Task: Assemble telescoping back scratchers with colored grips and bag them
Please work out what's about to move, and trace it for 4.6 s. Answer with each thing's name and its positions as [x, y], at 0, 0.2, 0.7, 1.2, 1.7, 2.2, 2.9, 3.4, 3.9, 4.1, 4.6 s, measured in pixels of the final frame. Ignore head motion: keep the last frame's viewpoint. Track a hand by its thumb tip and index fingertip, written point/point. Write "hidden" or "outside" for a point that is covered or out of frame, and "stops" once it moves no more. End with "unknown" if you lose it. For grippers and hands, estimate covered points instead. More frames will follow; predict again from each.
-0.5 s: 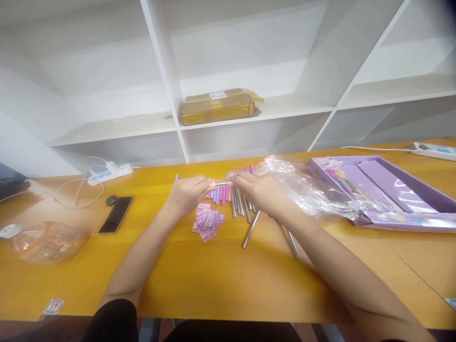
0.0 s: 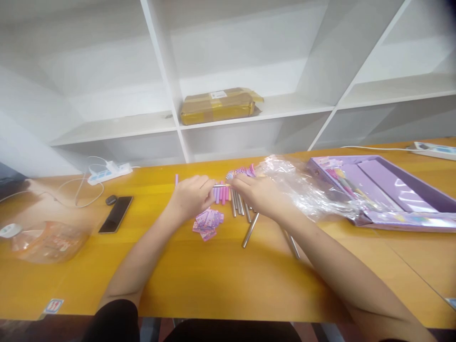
yellow telescoping back scratcher: [221, 184] [218, 188] [212, 165] [226, 147] [227, 144] [225, 146] [216, 182] [216, 183] [216, 186] stops
left hand: [209, 188]/[210, 189] [206, 192]/[208, 193] [172, 172]/[171, 179] [130, 163]/[127, 165] [129, 161]/[117, 165] [136, 161]/[126, 166] [208, 182]/[206, 185] [207, 187]/[208, 188] [208, 189]/[209, 192] stops
right hand: [244, 186]/[231, 186] [242, 188]/[230, 189] [271, 166]/[254, 164] [338, 135]/[325, 139] [341, 134]/[328, 137] [318, 139]/[313, 139] [243, 182]/[232, 182] [236, 184]/[229, 184] [230, 187]/[228, 188] [228, 188]/[227, 189] [234, 186]/[230, 189]

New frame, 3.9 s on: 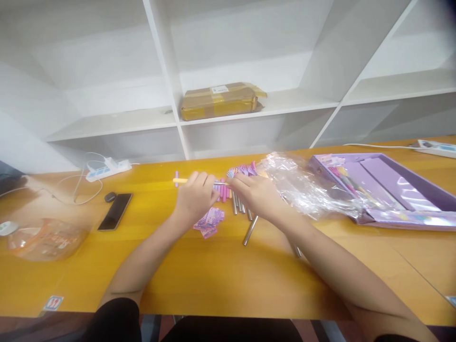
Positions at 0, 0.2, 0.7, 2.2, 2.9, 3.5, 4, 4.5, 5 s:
yellow telescoping back scratcher: [217, 183] [217, 184] [217, 184] [235, 146] [234, 146] [239, 144] [220, 181] stops
left hand: [208, 187]/[210, 190] [210, 187]/[211, 190] [208, 187]/[209, 190] [136, 158]/[130, 168] [136, 156]/[129, 169] [147, 158]/[146, 159] [212, 182]/[211, 183] [214, 185]/[211, 187] [216, 185]/[209, 189]
right hand: [232, 184]/[229, 185] [230, 186]/[229, 187] [235, 183]/[231, 186] [347, 133]/[335, 132] [349, 131]/[334, 131] [347, 132]/[335, 131] [239, 179]/[231, 182] [236, 182]/[237, 185] [233, 183]/[236, 185]

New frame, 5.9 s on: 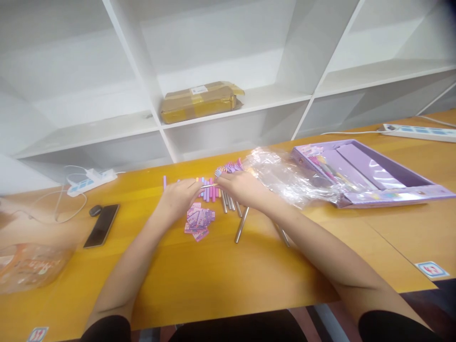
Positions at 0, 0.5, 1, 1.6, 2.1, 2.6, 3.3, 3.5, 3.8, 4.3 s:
yellow telescoping back scratcher: [208, 185] [207, 145] [210, 143] [213, 144] [207, 157] [204, 184] [198, 183] [196, 182] [192, 176] hidden
clear plastic sleeve bag: hidden hidden hidden hidden hidden hidden hidden [261, 179] [261, 169] [228, 177]
left hand: [202, 189]/[199, 192] [90, 171]/[91, 171] [106, 170]/[106, 166] [115, 169]/[117, 166] [156, 175]/[158, 174] [194, 188]/[196, 190] [191, 189]/[194, 190] [190, 188]/[191, 190] [190, 186]/[198, 186] [226, 230]/[223, 226]
right hand: [219, 185]/[219, 188] [315, 118]/[311, 121] [312, 122]/[308, 121] [311, 122]/[303, 122] [262, 149]/[251, 152] [218, 182]/[212, 185] [256, 174]/[253, 165] [265, 184]/[256, 171] [260, 159]/[261, 163] [226, 167]/[229, 156]

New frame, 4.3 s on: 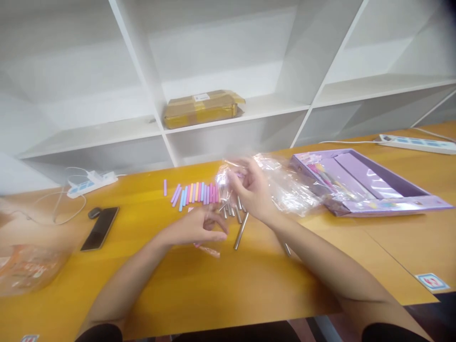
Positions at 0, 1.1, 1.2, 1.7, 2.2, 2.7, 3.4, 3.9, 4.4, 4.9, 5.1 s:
yellow telescoping back scratcher: hidden [223, 191] [220, 200] [222, 189] [225, 188] [223, 194] [189, 180] [175, 183] [182, 184] [185, 185] [187, 185]
clear plastic sleeve bag: [229, 182] [168, 179] [166, 182] [165, 179] [173, 180] [173, 182] [164, 176] [145, 178] [160, 177] [167, 178] [176, 180]
left hand: [226, 236]/[222, 231] [200, 187]/[198, 186] [194, 184]/[192, 183] [175, 173]/[181, 175] [190, 185]/[188, 178] [207, 196]/[202, 184] [184, 178]/[181, 174] [196, 183]/[195, 181] [199, 185]/[201, 184] [201, 186]/[202, 186] [211, 194]/[214, 193]
right hand: [228, 173]/[230, 162] [219, 190]/[218, 204] [215, 194]/[217, 209] [217, 187]/[224, 202] [217, 186]/[223, 200] [212, 194]/[214, 177] [220, 181]/[223, 190] [214, 192]/[218, 186] [217, 202]/[215, 183] [220, 202]/[213, 188] [225, 198]/[214, 196]

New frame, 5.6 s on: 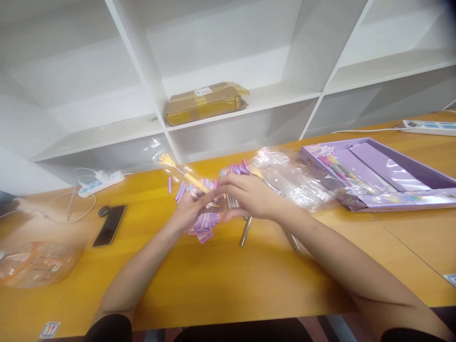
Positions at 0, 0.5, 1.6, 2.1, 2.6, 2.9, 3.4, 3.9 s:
yellow telescoping back scratcher: [187, 176] [191, 175] [198, 168] [193, 167] [200, 171] [202, 174] [201, 176] [195, 204]
clear plastic sleeve bag: [180, 169] [187, 168] [190, 156] [185, 156] [192, 160] [194, 160] [195, 163] [192, 196]
left hand: [214, 192]/[217, 191] [209, 190]/[207, 180] [218, 205]/[218, 183] [219, 198]/[219, 186] [219, 203]/[222, 193] [218, 207]/[221, 201] [211, 207]/[219, 205] [185, 173]/[187, 174]
right hand: [220, 217]/[214, 195] [215, 213]/[210, 216] [216, 196]/[224, 199] [213, 194]/[223, 188] [213, 198]/[221, 211] [217, 198]/[222, 213] [217, 203]/[222, 215] [208, 233]/[209, 242]

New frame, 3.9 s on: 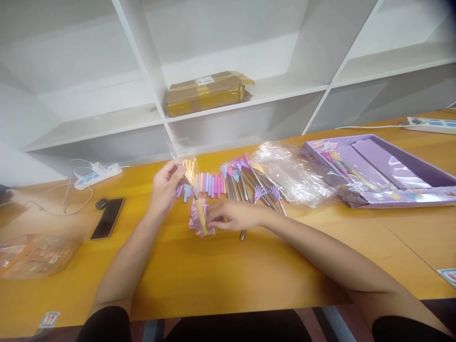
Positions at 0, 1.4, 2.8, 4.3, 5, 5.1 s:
yellow telescoping back scratcher: [196, 199] [212, 235] [221, 236] stops
clear plastic sleeve bag: [193, 190] [212, 226] [221, 228] stops
purple label card: hidden [214, 196] [243, 173] [228, 171] [221, 189] [220, 192]
left hand: [186, 166]/[187, 167] [208, 190]/[203, 202] [221, 208]/[222, 187] [204, 201]/[224, 175] [199, 198]/[222, 174] [199, 199]/[222, 173]
right hand: [209, 228]/[210, 236] [211, 198]/[209, 199] [236, 180]/[234, 172] [236, 175]/[239, 168] [233, 182]/[222, 182] [232, 185]/[220, 185]

